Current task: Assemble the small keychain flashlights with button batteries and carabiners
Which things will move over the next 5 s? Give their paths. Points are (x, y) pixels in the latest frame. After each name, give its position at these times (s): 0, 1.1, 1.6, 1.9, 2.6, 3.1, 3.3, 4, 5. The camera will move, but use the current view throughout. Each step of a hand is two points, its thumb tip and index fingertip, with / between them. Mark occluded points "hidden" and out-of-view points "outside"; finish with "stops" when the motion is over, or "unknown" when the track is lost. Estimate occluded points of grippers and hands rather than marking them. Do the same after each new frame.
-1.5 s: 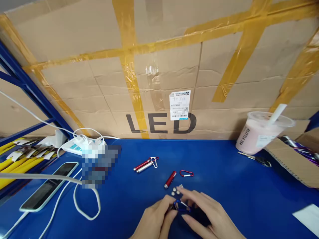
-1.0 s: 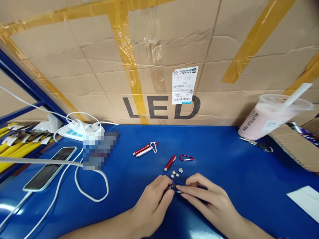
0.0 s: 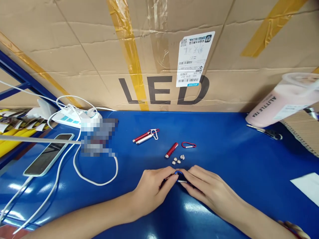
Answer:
blue flashlight: (172, 176) (174, 177) (177, 183) stops
blue carabiner: (180, 177) (187, 168) (191, 152) (195, 153) (204, 157) (199, 162) (200, 161) (201, 163) (195, 156)
small metal end cap: hidden (181, 173) (186, 179) (185, 177) stops
left hand: (176, 175)/(174, 186) (176, 178)/(177, 184) (180, 184)/(181, 185) (179, 184)/(180, 185) (179, 184)/(181, 183) (179, 185)/(180, 185) (179, 185)/(180, 185) (179, 184)/(180, 183) (179, 184)/(182, 181)
right hand: (186, 182)/(178, 176) (190, 173)/(185, 174) (195, 157)/(186, 150) (202, 152)/(192, 145) (197, 156)/(196, 144) (198, 157)/(191, 151) (197, 158)/(191, 153) (199, 160)/(189, 153) (192, 161)/(192, 160)

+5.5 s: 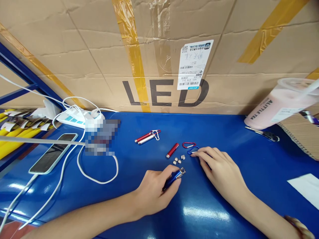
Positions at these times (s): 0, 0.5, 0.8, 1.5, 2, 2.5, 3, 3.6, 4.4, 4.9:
blue flashlight: (174, 177) (174, 177) (177, 176) (178, 179) (178, 178) (177, 177) (178, 176) (171, 172) (162, 163) (163, 165)
small metal end cap: (182, 171) (183, 171) (186, 171) hidden hidden (185, 176) (186, 175) (184, 170) (187, 162) (187, 162)
left hand: (177, 179)/(180, 176) (178, 180)/(180, 178) (180, 179)/(184, 174) (183, 182)/(183, 177) (181, 180)/(181, 176) (179, 179)/(182, 173) (179, 178)/(185, 179) (173, 170)/(180, 164) (166, 161)/(175, 152) (166, 162)/(176, 154)
right hand: (202, 156)/(193, 156) (196, 157)/(191, 154) (188, 165)/(186, 175) (183, 173)/(182, 176) (183, 172)/(181, 176) (184, 174)/(180, 176) (187, 174)/(181, 174) (188, 172)/(182, 170) (193, 164)/(188, 163) (190, 165)/(185, 163)

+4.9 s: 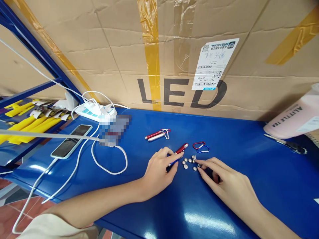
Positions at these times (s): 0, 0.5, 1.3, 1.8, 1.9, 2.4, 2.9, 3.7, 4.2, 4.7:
blue flashlight: (172, 163) (172, 162) (180, 163) (177, 154) (177, 153) (178, 154) (179, 154) (178, 154) (178, 155) (177, 157)
red flashlight body: (182, 149) (180, 148) (179, 143) (180, 143) (180, 143) (180, 143) (180, 143) (183, 149) (176, 151) (178, 149)
left hand: (176, 161)/(186, 154) (176, 162)/(183, 157) (180, 162)/(184, 146) (173, 157)/(180, 146) (173, 156)/(179, 149) (172, 154)/(175, 150) (178, 160)/(174, 153) (176, 159)/(185, 159) (174, 156)/(181, 156) (176, 157)/(181, 156)
right hand: (201, 167)/(195, 164) (200, 169)/(195, 160) (203, 171)/(194, 168) (202, 172)/(194, 169) (202, 172)/(194, 170) (201, 172)/(193, 169) (201, 171)/(193, 169) (198, 173)/(190, 168) (197, 174)/(191, 170) (197, 177)/(187, 172)

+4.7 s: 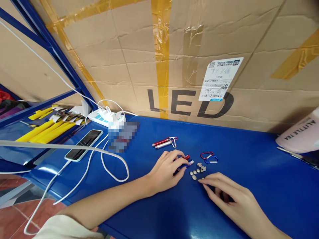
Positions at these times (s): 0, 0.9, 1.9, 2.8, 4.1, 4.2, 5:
blue flashlight: (185, 165) (189, 169) (188, 167) (187, 163) (192, 161) stops
silver carabiner: (173, 142) (173, 142) (173, 142) (173, 142) (173, 142) (173, 142) (175, 150)
left hand: (184, 166)/(190, 165) (178, 156)/(184, 153) (183, 172)/(193, 160) (182, 164)/(182, 166) (182, 162)/(188, 157) (178, 156)/(182, 148) (174, 152)/(175, 145)
right hand: (207, 188)/(196, 182) (209, 193)/(197, 191) (207, 195)/(197, 194) (207, 194)/(197, 195) (208, 192)/(196, 191) stops

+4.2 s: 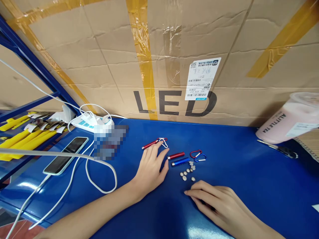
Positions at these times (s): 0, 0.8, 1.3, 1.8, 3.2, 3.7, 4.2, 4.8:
silver flashlight: hidden hidden hidden (159, 158) (181, 178) (183, 184) (184, 185) (183, 181)
silver carabiner: (163, 143) (165, 152) (163, 155) (166, 156) (188, 182) (190, 187) (193, 188) (197, 176)
left hand: (167, 159)/(171, 150) (163, 154)/(164, 147) (159, 153)/(162, 154) (165, 157)/(162, 154) (183, 178)/(184, 184) (186, 185)/(186, 191) (187, 187)/(188, 189) (186, 184)/(189, 182)
right hand: (197, 194)/(184, 193) (196, 195)/(185, 194) (196, 195)/(185, 196) (196, 196)/(185, 194) (194, 188)/(183, 181) (193, 194)/(181, 178) (196, 191)/(188, 185) (200, 182)/(193, 174)

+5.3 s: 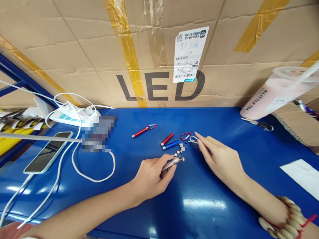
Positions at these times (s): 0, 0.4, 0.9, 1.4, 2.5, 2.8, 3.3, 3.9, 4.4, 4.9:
silver flashlight: (172, 163) (172, 162) (175, 166) (174, 166) (165, 155) (160, 149) (160, 134) (167, 137) stops
red flashlight with carabiner: (142, 131) (142, 131) (142, 131) (142, 131) (142, 131) (142, 131) (142, 131) (142, 131) (145, 130) (150, 137)
small metal end cap: (181, 159) (181, 159) (183, 164) (185, 162) (182, 158) (183, 156) (185, 150) stops
left hand: (173, 165)/(174, 164) (173, 163)/(174, 161) (179, 168)/(171, 171) (179, 169)/(170, 172) (167, 155)/(170, 152) (162, 150)/(168, 146) (164, 150)/(166, 141) (163, 151)/(167, 140) (151, 139)/(153, 133) (151, 138)/(158, 136)
right hand: (199, 142)/(195, 133) (194, 143)/(190, 136) (182, 163)/(180, 163) (187, 160)/(182, 161) (186, 159)/(180, 158) (188, 156)/(182, 155) (193, 152)/(187, 152) (191, 157)/(181, 156) (188, 174)/(177, 175) (185, 173)/(174, 171)

